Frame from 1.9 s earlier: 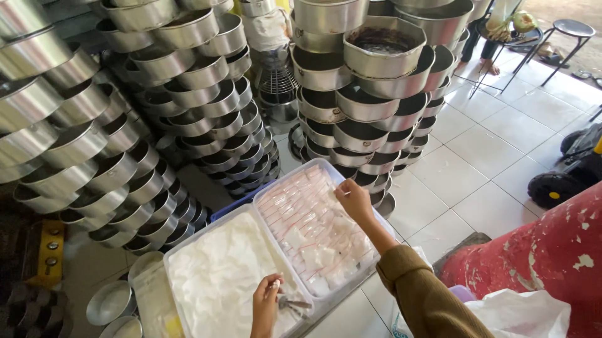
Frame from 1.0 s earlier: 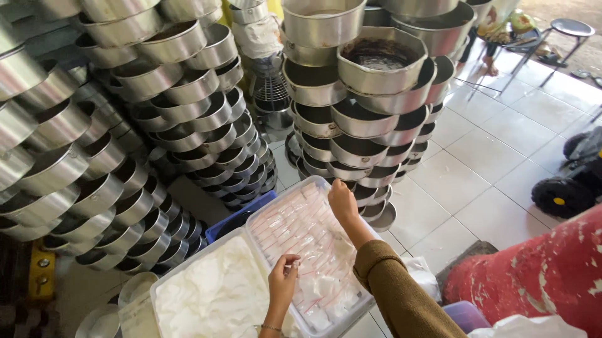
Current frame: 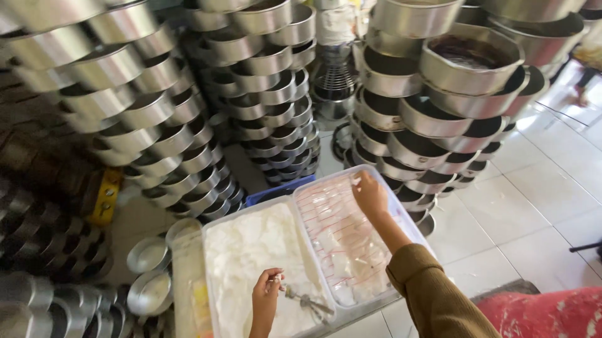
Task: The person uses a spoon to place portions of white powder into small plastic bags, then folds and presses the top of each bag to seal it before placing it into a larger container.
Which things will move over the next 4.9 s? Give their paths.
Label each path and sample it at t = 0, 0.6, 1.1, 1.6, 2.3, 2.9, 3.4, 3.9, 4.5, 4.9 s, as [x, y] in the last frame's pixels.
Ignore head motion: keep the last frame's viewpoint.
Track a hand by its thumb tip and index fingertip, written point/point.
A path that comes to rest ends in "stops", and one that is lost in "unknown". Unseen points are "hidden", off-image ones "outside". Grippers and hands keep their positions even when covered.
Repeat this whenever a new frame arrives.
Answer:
small clear zip bag: hidden hidden hidden outside [232, 310] [260, 299] [274, 299] [279, 301] stops
left hand: [279, 280]/[283, 271] [214, 332]/[217, 322] outside outside [230, 324]/[230, 319] [260, 301]/[249, 303] [271, 298]/[273, 295] [276, 303]/[279, 296] [276, 301]/[277, 296] [276, 298]/[281, 299]
right hand: [356, 186]/[358, 178] [263, 287]/[265, 287] [251, 320]/[257, 316] [262, 316]/[265, 311] [245, 314]/[237, 301] [272, 300]/[279, 300] [275, 304]/[280, 301] [284, 301]/[284, 299] stops

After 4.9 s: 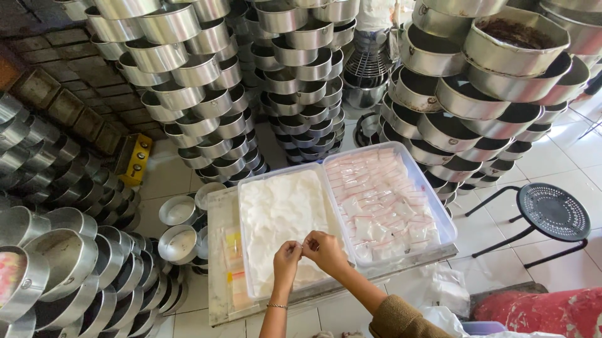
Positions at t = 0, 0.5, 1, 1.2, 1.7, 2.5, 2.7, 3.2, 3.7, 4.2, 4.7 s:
small clear zip bag: [301, 250] [300, 249] [298, 247] [295, 248] [280, 250] [269, 249] [267, 249] [263, 251] [266, 251] [269, 247] [276, 242]
metal spoon: hidden hidden hidden hidden [324, 250] [318, 227] [315, 229] [311, 237] [312, 235] [310, 230] [305, 227]
left hand: [300, 247]/[303, 249] [301, 247]/[300, 245] [302, 247]/[299, 241] [296, 246]/[297, 242] [283, 247]/[283, 242] [269, 247]/[267, 244] [267, 246]/[266, 243] [264, 247]/[263, 246] [266, 249]/[265, 251] [270, 243]/[270, 245] [276, 240]/[275, 241]
right hand: [305, 247]/[307, 248] [304, 246]/[306, 244] [304, 244]/[306, 242] [308, 242]/[313, 242] [335, 254]/[340, 250] [330, 222]/[330, 219] [325, 226]/[324, 222] [325, 228]/[321, 229] [331, 222]/[327, 223] [331, 217]/[327, 218] [323, 213]/[320, 215]

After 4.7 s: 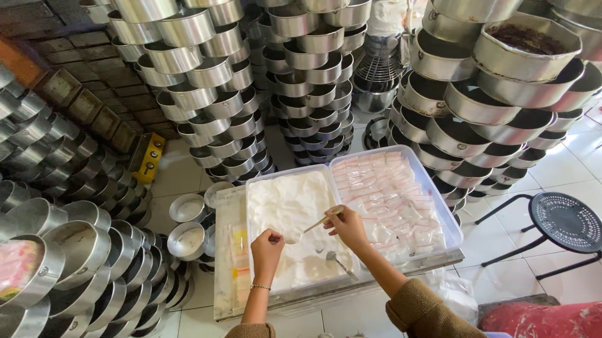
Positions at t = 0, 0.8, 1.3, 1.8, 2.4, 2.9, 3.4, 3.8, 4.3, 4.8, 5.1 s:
small clear zip bag: [282, 241] [290, 239] [292, 237] [289, 237] [272, 242] [271, 246] [272, 246] [273, 245] [280, 243] [284, 241] [284, 239]
metal spoon: [311, 227] [305, 227] [299, 228] [296, 226] [324, 222] [315, 234] [316, 230] [317, 227] [306, 226] [294, 227] [291, 228]
left hand: [282, 240]/[281, 240] [289, 237]/[287, 236] [291, 233]/[289, 232] [289, 236]/[288, 232] [272, 239]/[270, 235] [268, 242]/[269, 236] [270, 242]/[271, 236] [272, 242]/[272, 238] [276, 240]/[276, 237] [281, 238]/[280, 235] [283, 235]/[281, 231]
right hand: [329, 214]/[327, 216] [312, 216]/[313, 215] [300, 220]/[301, 217] [301, 221]/[303, 219] [333, 220]/[331, 217] [329, 225]/[326, 224] [334, 219]/[331, 219] [337, 216]/[335, 215] [321, 211]/[320, 211] [298, 218]/[299, 214] [294, 218]/[293, 215]

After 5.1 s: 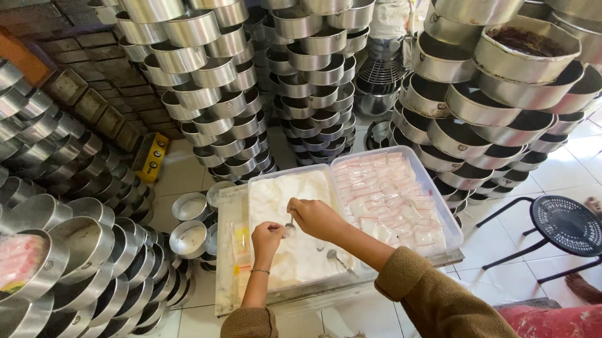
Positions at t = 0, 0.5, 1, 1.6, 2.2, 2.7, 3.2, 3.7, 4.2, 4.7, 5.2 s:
small clear zip bag: [285, 236] [282, 234] [284, 236] [293, 236] [291, 232] [292, 232] [298, 233] stops
metal spoon: [292, 223] [301, 210] [329, 243] [329, 247] stops
left hand: [284, 232]/[282, 229] [281, 230]/[279, 229] [282, 230]/[280, 228] [290, 233]/[289, 228] [288, 226]/[286, 225] [288, 227]/[286, 225] [294, 231]/[293, 224] stops
right hand: [295, 213]/[294, 210] [311, 201]/[311, 197] [341, 247]/[346, 246] [298, 240]/[297, 234] [301, 231]/[299, 224] [301, 234]/[300, 229] [303, 221]/[303, 219] [299, 240]/[302, 228] [306, 239]/[304, 226] [299, 222]/[300, 218] [302, 224]/[303, 222]

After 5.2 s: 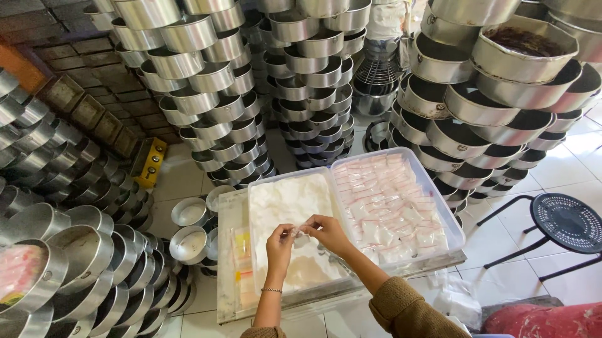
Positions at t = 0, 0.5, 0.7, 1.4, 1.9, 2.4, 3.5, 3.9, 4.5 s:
small clear zip bag: [300, 237] [316, 236] [332, 213] [339, 182] [335, 181] [340, 175] [345, 170] stops
left hand: [294, 232]/[295, 229] [311, 235]/[312, 229] [310, 238]/[312, 233] [324, 203]/[322, 194] [334, 194]/[334, 181] [310, 212]/[312, 199] [257, 287]/[244, 280] [248, 289]/[248, 283] [245, 286]/[247, 283]
right hand: [303, 230]/[304, 228] [320, 235]/[319, 234] [335, 215]/[334, 213] [339, 180]/[339, 180] [334, 190]/[338, 183] [338, 181]/[342, 172] [256, 272]/[257, 267] [256, 271]/[255, 262] [252, 273]/[257, 267]

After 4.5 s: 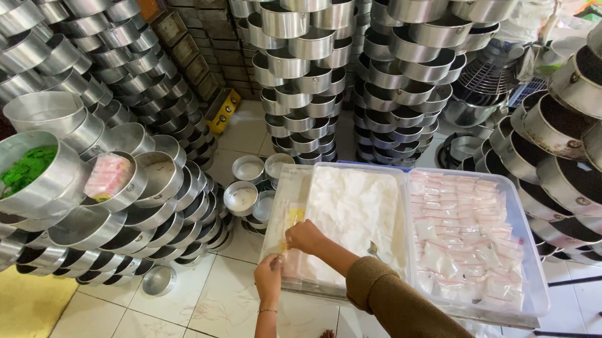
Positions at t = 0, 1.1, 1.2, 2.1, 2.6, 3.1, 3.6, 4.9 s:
small clear zip bag: [284, 253] [344, 237] [348, 237] [358, 243] [354, 245] [349, 245] [352, 247] [357, 244]
left hand: [280, 260]/[281, 257] [349, 245]/[343, 234] [351, 244]/[347, 234] [359, 245]/[360, 244] [350, 242]/[350, 240] [345, 241]/[347, 240] [348, 244]/[351, 242] [358, 245]/[357, 245]
right hand: [288, 249]/[294, 245] [350, 236]/[349, 235] [355, 237]/[352, 236] [364, 242]/[362, 244] [360, 246]/[359, 246] [354, 251]/[357, 247] [356, 249]/[360, 250] [364, 242]/[365, 242]

